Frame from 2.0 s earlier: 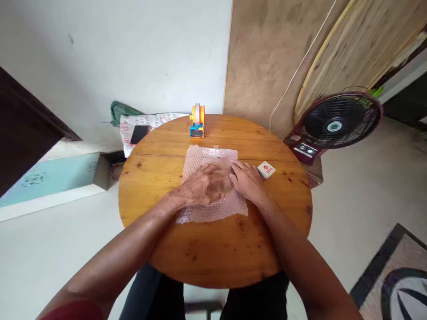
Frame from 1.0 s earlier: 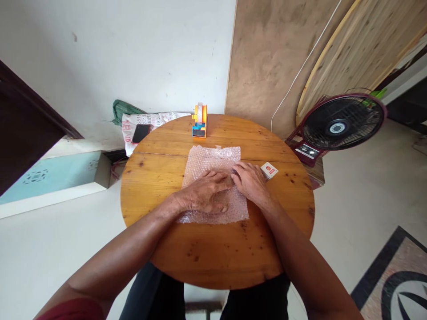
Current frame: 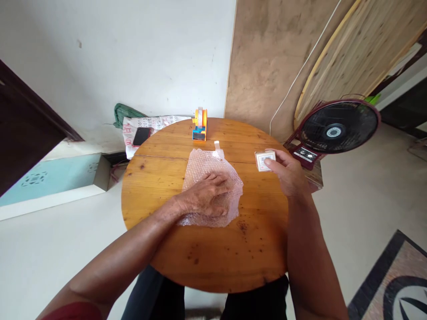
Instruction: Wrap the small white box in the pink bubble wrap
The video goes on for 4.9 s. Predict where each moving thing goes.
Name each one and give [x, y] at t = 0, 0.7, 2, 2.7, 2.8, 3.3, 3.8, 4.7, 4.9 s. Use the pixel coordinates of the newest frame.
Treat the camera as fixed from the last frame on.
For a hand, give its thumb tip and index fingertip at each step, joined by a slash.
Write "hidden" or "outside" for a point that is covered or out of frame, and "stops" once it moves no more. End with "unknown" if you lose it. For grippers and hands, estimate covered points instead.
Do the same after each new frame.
small white box with red logo: [266, 161] [227, 173] [219, 186] [218, 186] [219, 185] [218, 185] [219, 185] [222, 195] [222, 195]
left hand: [224, 213]/[235, 189] [222, 200]/[232, 190] [209, 180]/[214, 175] [212, 194]/[220, 180] [215, 195]/[220, 179] [215, 194]/[218, 180] [216, 194]/[219, 181] [202, 207]/[205, 206] [206, 206]/[207, 207]
right hand: [264, 159]/[263, 153] [231, 166]/[221, 166] [223, 193]/[219, 182] [222, 193]/[218, 182] [222, 193]/[218, 181] [227, 193]/[218, 182] [237, 186]/[231, 183] [232, 200]/[228, 205] [235, 203]/[236, 211]

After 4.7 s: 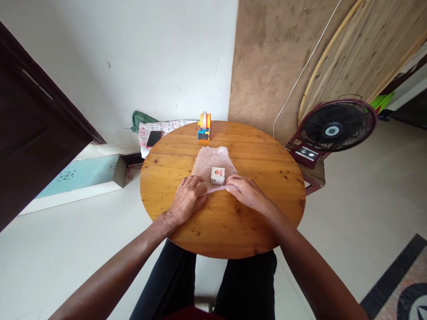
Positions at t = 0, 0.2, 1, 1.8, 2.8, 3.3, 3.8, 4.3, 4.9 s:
small white box with red logo: [218, 175] [218, 175] [220, 186] [219, 187] [219, 188] hidden hidden hidden hidden
pink bubble wrap sheet: [214, 171] [215, 172] [217, 177] [217, 180] [214, 178] [215, 179] [212, 180] [214, 179] [216, 179]
left hand: [204, 193]/[207, 192] [207, 191]/[208, 192] [216, 186]/[215, 185] [216, 186]/[209, 190] [216, 186]/[224, 187] [211, 186]/[211, 171] [200, 184]/[197, 186] [204, 190]/[192, 189] [209, 189]/[204, 191]
right hand: [229, 187]/[226, 191] [230, 188]/[232, 195] [231, 187]/[240, 194] [233, 185]/[239, 193] [234, 187]/[231, 184] [222, 193]/[218, 190] [221, 194]/[219, 191] [221, 193]/[219, 192] [224, 195]/[212, 188]

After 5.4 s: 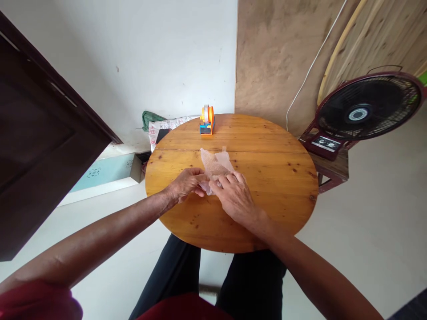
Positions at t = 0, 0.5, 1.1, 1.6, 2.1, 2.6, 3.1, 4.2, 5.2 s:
pink bubble wrap sheet: [216, 172] [221, 170] [220, 169] [222, 172] [225, 173] [225, 173] [225, 173] [216, 168] [215, 168]
left hand: [212, 180]/[208, 181] [212, 186]/[221, 185] [218, 185]/[224, 183] [217, 187]/[224, 184] [217, 187]/[222, 186] [217, 187]/[223, 186] [216, 189]/[227, 185] [215, 187]/[221, 176] [213, 183]/[217, 182]
right hand: [220, 188]/[213, 185] [221, 187]/[218, 183] [230, 186]/[223, 180] [236, 176]/[232, 170] [239, 181]/[241, 182] [235, 180]/[238, 183] [236, 182]/[242, 186] [224, 178]/[220, 164] [221, 186]/[217, 166]

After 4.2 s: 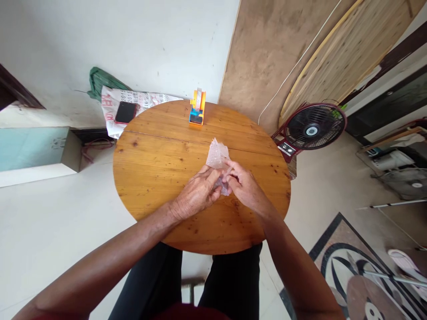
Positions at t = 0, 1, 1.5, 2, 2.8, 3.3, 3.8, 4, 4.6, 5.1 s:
left hand: [217, 188]/[227, 176] [216, 183]/[220, 183] [216, 184]/[220, 185] [218, 187]/[222, 187] [223, 184]/[218, 177] [218, 187]/[217, 181] [219, 187]/[220, 179] [219, 188]/[221, 176] [219, 187]/[221, 177] [221, 187]/[220, 180]
right hand: [227, 178]/[222, 162] [226, 187]/[219, 165] [228, 191]/[224, 174] [229, 186]/[224, 175] [232, 187]/[217, 170] [239, 166]/[230, 161] [228, 162]/[221, 165] [232, 161]/[223, 162] [226, 162]/[217, 158] [221, 164]/[217, 163]

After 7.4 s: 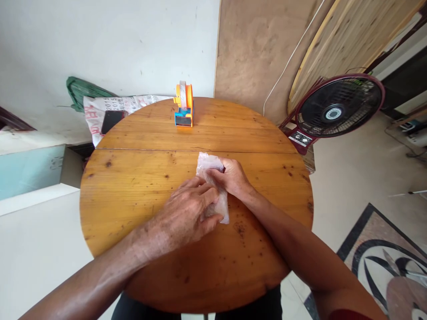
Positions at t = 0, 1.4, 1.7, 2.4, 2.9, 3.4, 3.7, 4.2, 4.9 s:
pink bubble wrap sheet: [213, 187] [214, 185] [215, 185] [214, 184] [214, 184] [214, 184] [214, 187] [216, 200] [211, 217]
left hand: [217, 215]/[214, 209] [217, 214]/[213, 213] [217, 214]/[214, 211] [218, 213]/[216, 206] [217, 213]/[215, 208] [216, 214]/[215, 211] [216, 213]/[214, 211] [212, 213]/[213, 203] [209, 215]/[203, 195]
right hand: [210, 171]/[215, 174] [212, 164]/[214, 167] [211, 163]/[213, 168] [212, 171]/[216, 171] [210, 171]/[217, 172] [215, 166]/[215, 168] [213, 172]/[220, 171] [220, 196]/[221, 197] [227, 227]/[209, 222]

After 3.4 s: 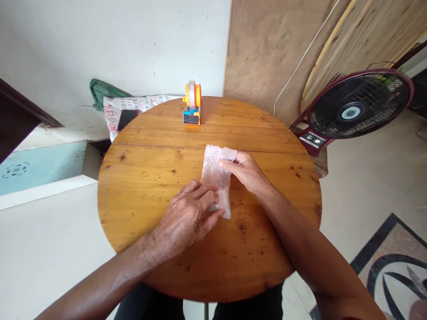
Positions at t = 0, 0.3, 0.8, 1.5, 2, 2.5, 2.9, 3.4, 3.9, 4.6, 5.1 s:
pink bubble wrap sheet: [218, 180] [217, 182] [218, 196] [213, 212] [214, 212] [212, 216] [218, 181] [216, 178] [217, 179] [221, 185] [216, 181]
left hand: [218, 209]/[217, 206] [218, 208]/[216, 206] [214, 208]/[215, 199] [212, 210]/[207, 190] [200, 219]/[207, 206] [208, 218]/[228, 196] [224, 178]/[223, 177] [222, 182]/[232, 167] [224, 182]/[229, 170] [229, 191]/[231, 170] [226, 180]/[226, 169]
right hand: [219, 162]/[219, 165] [217, 168]/[223, 167] [222, 191]/[223, 192] [228, 222]/[211, 215] [227, 227]/[212, 214] [228, 226]/[212, 212] [222, 193]/[218, 174] [222, 181]/[217, 163] [228, 171]/[225, 163] [237, 168]/[232, 170] [230, 176]/[223, 177]

